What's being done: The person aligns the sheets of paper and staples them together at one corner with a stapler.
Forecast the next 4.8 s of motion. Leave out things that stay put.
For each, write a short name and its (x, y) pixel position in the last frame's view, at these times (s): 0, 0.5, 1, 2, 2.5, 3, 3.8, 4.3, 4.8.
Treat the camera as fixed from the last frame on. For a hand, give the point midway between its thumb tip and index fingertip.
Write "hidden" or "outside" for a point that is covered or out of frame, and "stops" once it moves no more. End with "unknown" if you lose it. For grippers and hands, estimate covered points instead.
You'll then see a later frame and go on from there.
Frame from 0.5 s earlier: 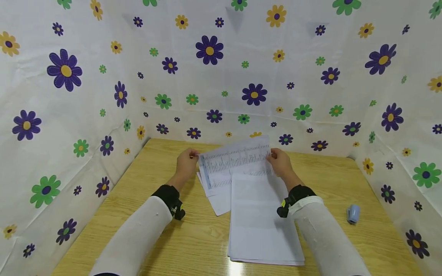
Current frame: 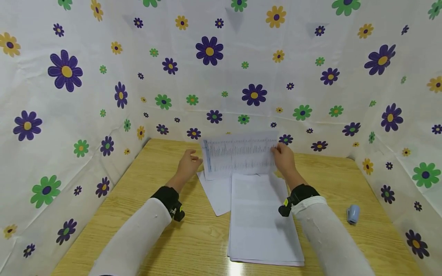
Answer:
printed sheet with table: (240, 154) (242, 131) (234, 134) (239, 159) (252, 172) (260, 184) (265, 206) (264, 210) (264, 213)
left hand: (193, 153) (201, 149) (208, 141) (210, 148) (220, 156) (227, 165) (228, 186) (227, 190) (228, 193)
right hand: (263, 147) (264, 142) (251, 153) (260, 145) (264, 157) (273, 171) (277, 191) (278, 197) (278, 199)

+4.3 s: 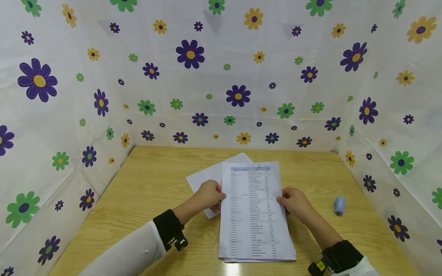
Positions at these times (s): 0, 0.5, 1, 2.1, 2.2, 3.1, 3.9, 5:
white sheet with two black lines: (215, 173) (215, 173) (215, 173) (215, 173) (215, 173) (215, 173) (215, 173) (215, 182)
left hand: (216, 192) (218, 195) (217, 196) (217, 196) (215, 196) (185, 183) (187, 175) (186, 176)
right hand: (267, 195) (267, 197) (266, 198) (267, 195) (268, 196) (260, 173) (250, 158) (246, 166)

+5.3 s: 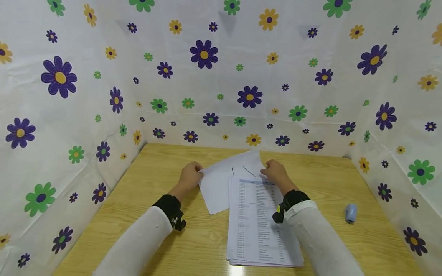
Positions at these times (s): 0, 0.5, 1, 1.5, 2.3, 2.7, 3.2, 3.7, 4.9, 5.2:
white sheet with two black lines: (229, 178) (234, 172) (235, 167) (230, 163) (220, 164) (226, 141) (234, 146) (246, 161) (263, 206) (263, 208)
left hand: (196, 170) (198, 162) (195, 156) (202, 144) (208, 147) (205, 134) (209, 136) (216, 151) (225, 198) (225, 201)
right hand: (255, 166) (259, 158) (258, 149) (253, 145) (249, 142) (251, 139) (248, 142) (262, 150) (274, 190) (273, 193)

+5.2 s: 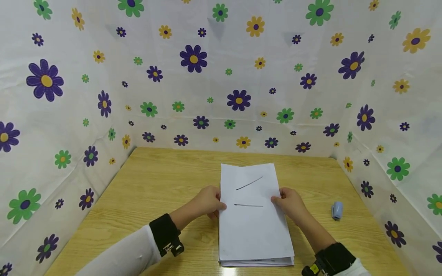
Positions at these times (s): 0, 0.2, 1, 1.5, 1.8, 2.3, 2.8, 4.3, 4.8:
white sheet with two black lines: (253, 208) (253, 210) (252, 215) (252, 216) (252, 216) (251, 216) (250, 214) (246, 197) (246, 171)
stack of white paper: (256, 264) (256, 264) (256, 264) (256, 264) (256, 264) (252, 219) (251, 217) (247, 199) (246, 172)
left hand: (217, 203) (216, 204) (216, 209) (217, 204) (218, 199) (217, 194) (218, 190) (217, 175) (214, 157)
right hand: (263, 194) (263, 196) (264, 201) (264, 201) (267, 202) (265, 203) (265, 203) (261, 181) (264, 163)

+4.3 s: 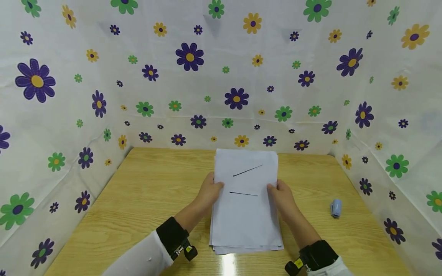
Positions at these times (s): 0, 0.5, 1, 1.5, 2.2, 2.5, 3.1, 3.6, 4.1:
white sheet with two black lines: (245, 197) (244, 170) (245, 169) (240, 173) (244, 171) (243, 170) (250, 155) (244, 169) (249, 156)
stack of white paper: (246, 199) (244, 172) (245, 169) (240, 174) (244, 172) (243, 170) (250, 156) (244, 170) (249, 156)
left hand: (215, 175) (212, 157) (209, 158) (208, 171) (211, 170) (211, 179) (213, 166) (208, 185) (209, 171)
right hand: (260, 180) (263, 163) (261, 165) (253, 178) (257, 176) (255, 184) (260, 173) (255, 190) (260, 176)

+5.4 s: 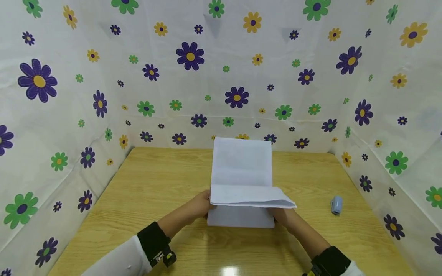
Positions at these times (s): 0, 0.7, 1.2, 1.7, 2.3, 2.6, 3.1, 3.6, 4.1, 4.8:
white sheet with two black lines: (243, 211) (242, 196) (245, 200) (244, 200) (244, 205) (242, 207) stops
stack of white paper: (242, 186) (242, 198) (245, 201) (244, 202) (244, 206) (242, 208) stops
small light blue stapler: (336, 205) (336, 205) (336, 205) (336, 205) (336, 205) (336, 205) (336, 205) (336, 205) (335, 199) (286, 206)
left hand: (212, 196) (213, 206) (214, 208) (243, 208) (261, 197) (259, 196) (262, 198) stops

